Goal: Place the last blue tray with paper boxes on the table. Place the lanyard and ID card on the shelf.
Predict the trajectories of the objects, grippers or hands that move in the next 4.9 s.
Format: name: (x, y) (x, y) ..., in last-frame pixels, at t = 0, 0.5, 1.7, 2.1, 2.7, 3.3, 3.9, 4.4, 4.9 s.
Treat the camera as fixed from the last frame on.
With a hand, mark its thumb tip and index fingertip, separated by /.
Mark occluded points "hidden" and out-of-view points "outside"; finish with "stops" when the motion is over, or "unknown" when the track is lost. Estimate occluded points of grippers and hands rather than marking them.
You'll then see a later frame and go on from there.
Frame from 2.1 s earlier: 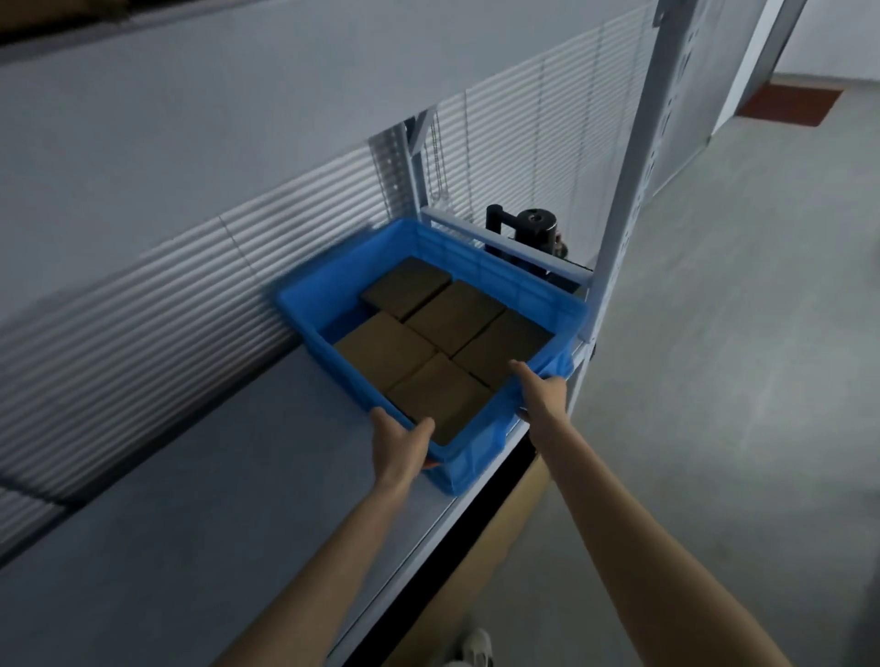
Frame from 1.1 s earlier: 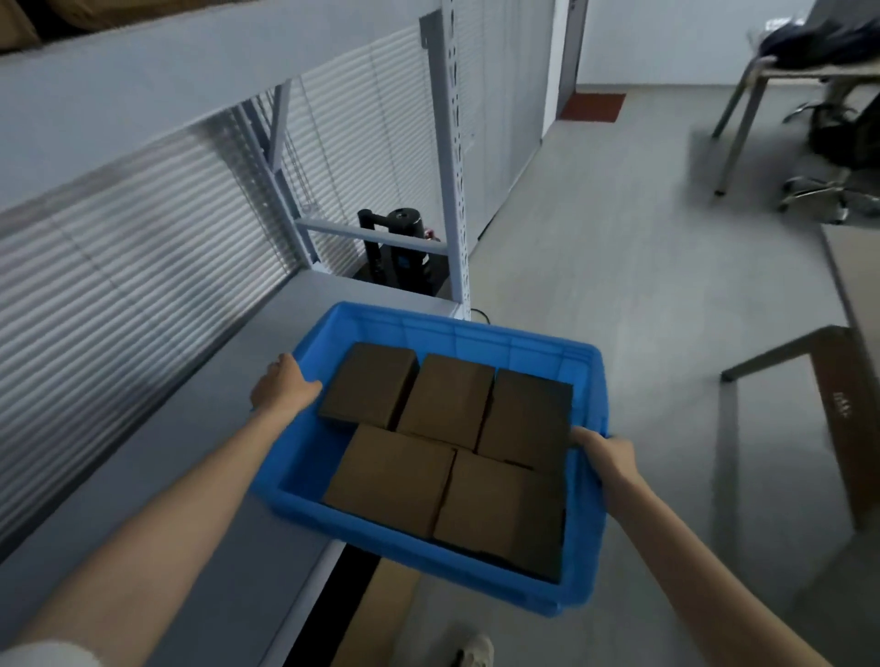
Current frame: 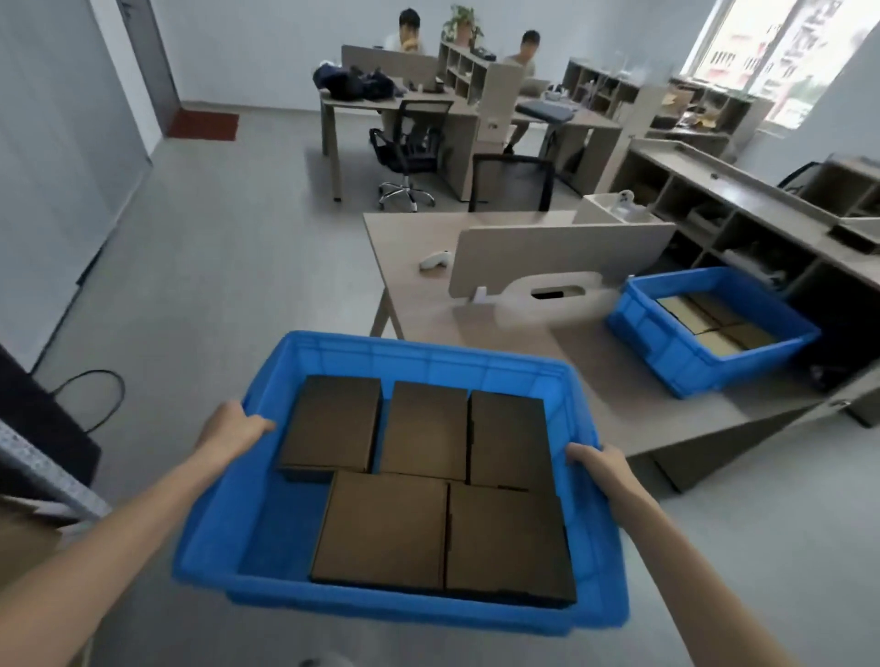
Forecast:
blue tray with brown paper boxes: (413, 481) (554, 396) (607, 320) (565, 340) hidden hidden hidden hidden hidden
left hand: (275, 429)/(251, 431) (443, 362)/(431, 365) (504, 357)/(500, 375) (567, 655)/(583, 643) outside unknown
right hand: (563, 461)/(568, 462) (659, 395)/(665, 399) (603, 335)/(593, 328) (518, 445)/(518, 453) outside unknown

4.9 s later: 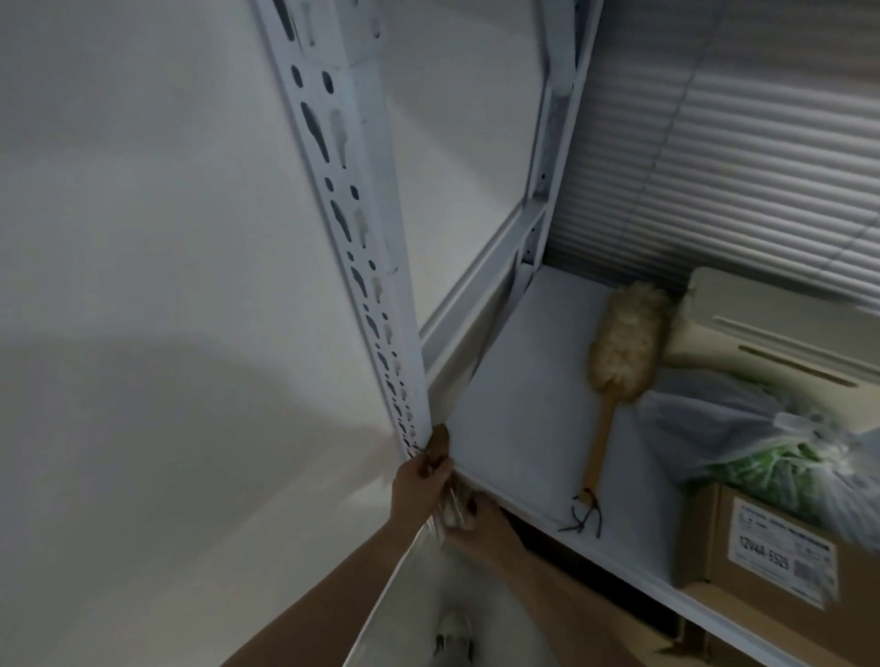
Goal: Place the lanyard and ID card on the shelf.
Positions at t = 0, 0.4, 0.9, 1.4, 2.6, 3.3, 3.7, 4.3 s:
brown lanyards with ID cards: (448, 484) (441, 495) (465, 504) (443, 525) (515, 476) (427, 477) (412, 407) (441, 404)
left hand: (455, 459)/(441, 478) (430, 472)/(421, 483) (467, 505)/(471, 501) (437, 538)/(445, 529) (508, 510)/(514, 499) (424, 503)/(436, 476) (400, 412)/(450, 409) (418, 466)/(453, 433)
right hand: (442, 528)/(458, 499) (439, 511)/(442, 500) (457, 522)/(454, 504) (433, 455)/(430, 465) (521, 507)/(501, 502) (472, 440)/(457, 429) (434, 436)/(425, 418) (559, 343)/(528, 309)

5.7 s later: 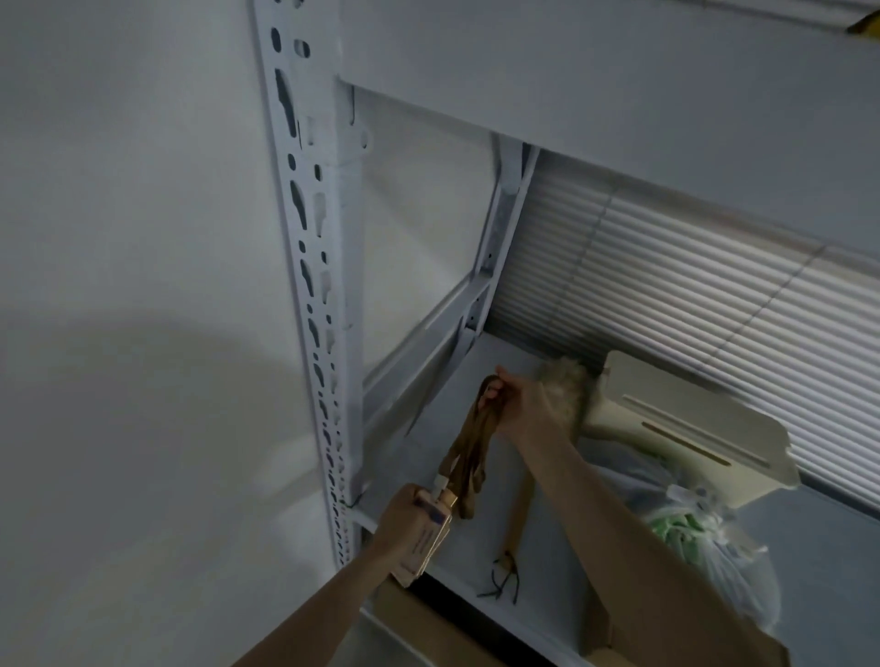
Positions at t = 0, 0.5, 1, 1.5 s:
brown lanyards with ID cards: (451, 484) (460, 458) (459, 453) (456, 452)
left hand: (434, 518)/(434, 512) (437, 485)/(424, 457) (451, 512)/(420, 461) (438, 512)/(419, 483)
right hand: (491, 378)/(497, 380) (485, 393)/(496, 383) (475, 444)/(503, 430) (489, 436)/(510, 424)

